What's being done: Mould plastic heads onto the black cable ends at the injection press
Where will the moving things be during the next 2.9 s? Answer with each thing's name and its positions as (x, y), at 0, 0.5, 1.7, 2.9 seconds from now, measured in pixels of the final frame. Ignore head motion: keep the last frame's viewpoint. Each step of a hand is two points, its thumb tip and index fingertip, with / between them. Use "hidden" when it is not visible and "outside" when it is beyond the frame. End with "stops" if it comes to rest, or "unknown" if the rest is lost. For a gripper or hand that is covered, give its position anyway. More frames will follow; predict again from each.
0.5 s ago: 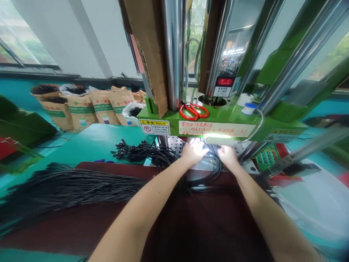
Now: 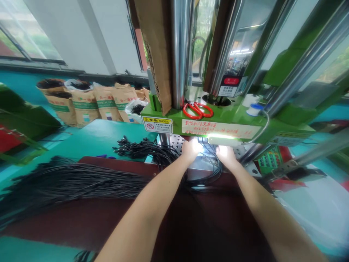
left hand: (198, 147)/(198, 146) (204, 142)/(205, 143) (205, 143)/(205, 145) (209, 144)/(206, 139)
right hand: (218, 148)/(217, 147) (216, 145)/(215, 143) (209, 144)/(209, 144) (209, 144)/(208, 145)

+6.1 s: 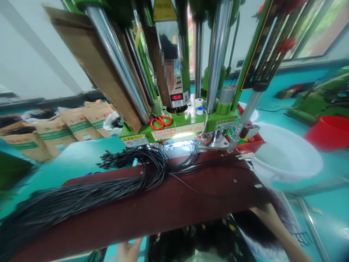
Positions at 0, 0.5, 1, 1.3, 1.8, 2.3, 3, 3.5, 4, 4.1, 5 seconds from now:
small bunch of black cables: (210, 164) (210, 164) (210, 164) (210, 164) (212, 161) (217, 174) (217, 212) (195, 200) (152, 190) (112, 188) (223, 204)
left hand: (141, 230)/(136, 230) (143, 229)/(137, 227) (141, 244)/(134, 234) (201, 231)/(198, 191) (205, 163)/(205, 163) (201, 180)/(205, 176) unknown

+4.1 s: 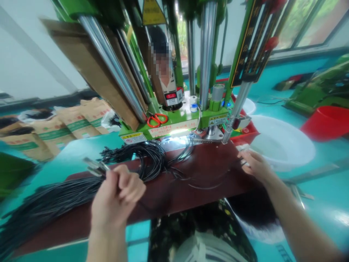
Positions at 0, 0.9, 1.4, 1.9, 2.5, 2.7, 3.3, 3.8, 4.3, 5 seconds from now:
metal jig bar with connector slots: (206, 141) (206, 141) (207, 141) (206, 150) (216, 156) (217, 157) (218, 155) (212, 158) stops
small bunch of black cables: (109, 175) (215, 190) (204, 182) (205, 186) (209, 195) (208, 195) (207, 196) (205, 197) stops
left hand: (120, 170)/(127, 186) (231, 174)/(232, 186) (209, 156)/(209, 164) (212, 161)/(210, 168) (224, 171)/(219, 177) (224, 172)/(219, 177) (217, 164)/(212, 169) (217, 165)/(212, 172) (213, 161)/(209, 169) (205, 162)/(204, 165)
right hand: (241, 150)/(241, 157) (213, 159)/(199, 159) (210, 144)/(205, 141) (215, 159)/(213, 158) (225, 161)/(221, 170) (224, 162)/(218, 165) (224, 163)/(220, 157) (220, 167)/(215, 160) stops

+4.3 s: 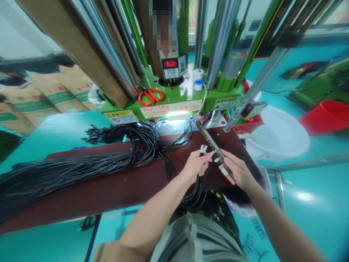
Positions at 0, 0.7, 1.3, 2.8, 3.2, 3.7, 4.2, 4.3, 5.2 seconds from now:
metal jig bar with connector slots: (214, 148) (214, 149) (213, 152) (209, 154) (208, 155) (208, 158) (207, 159) (210, 159) (212, 146)
small bunch of black cables: (198, 186) (199, 186) (199, 185) (196, 184) (195, 184) (195, 186) (193, 188) (194, 187) (197, 174)
left hand: (214, 152)/(209, 159) (205, 151)/(203, 154) (206, 151)/(205, 157) (200, 151)/(199, 158) (194, 149)/(196, 160) (191, 150)/(189, 164) (189, 146)/(189, 161) (185, 145)/(192, 155) (186, 143)/(183, 135)
right hand: (223, 157)/(217, 150) (221, 158)/(217, 151) (222, 159)/(215, 152) (219, 163)/(212, 155) (219, 164)/(211, 157) (220, 165)/(210, 158) (217, 166)/(208, 159) (221, 165)/(213, 159) (224, 154)/(230, 155)

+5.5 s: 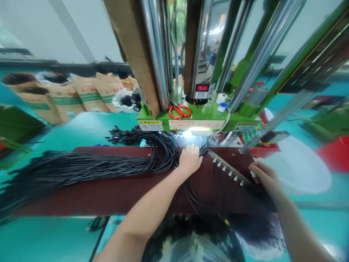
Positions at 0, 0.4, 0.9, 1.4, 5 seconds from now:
small bunch of black cables: (203, 149) (204, 151) (202, 151) (204, 150) (207, 141)
left hand: (202, 157)/(199, 151) (201, 157)/(198, 151) (201, 158)/(198, 151) (200, 158)/(198, 151) (212, 140)/(214, 141)
right hand: (250, 165)/(250, 170) (249, 166)/(250, 170) (249, 167)/(251, 173) (249, 167)/(251, 172) (220, 114)/(221, 119)

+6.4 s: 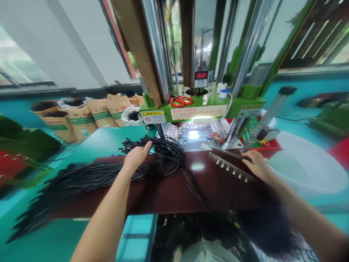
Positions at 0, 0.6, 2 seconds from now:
small bunch of black cables: (215, 193) (220, 186) hidden
left hand: (152, 145)/(148, 154) (230, 199)/(218, 196) unknown
right hand: (245, 159)/(243, 157) (249, 168)/(244, 168) unknown

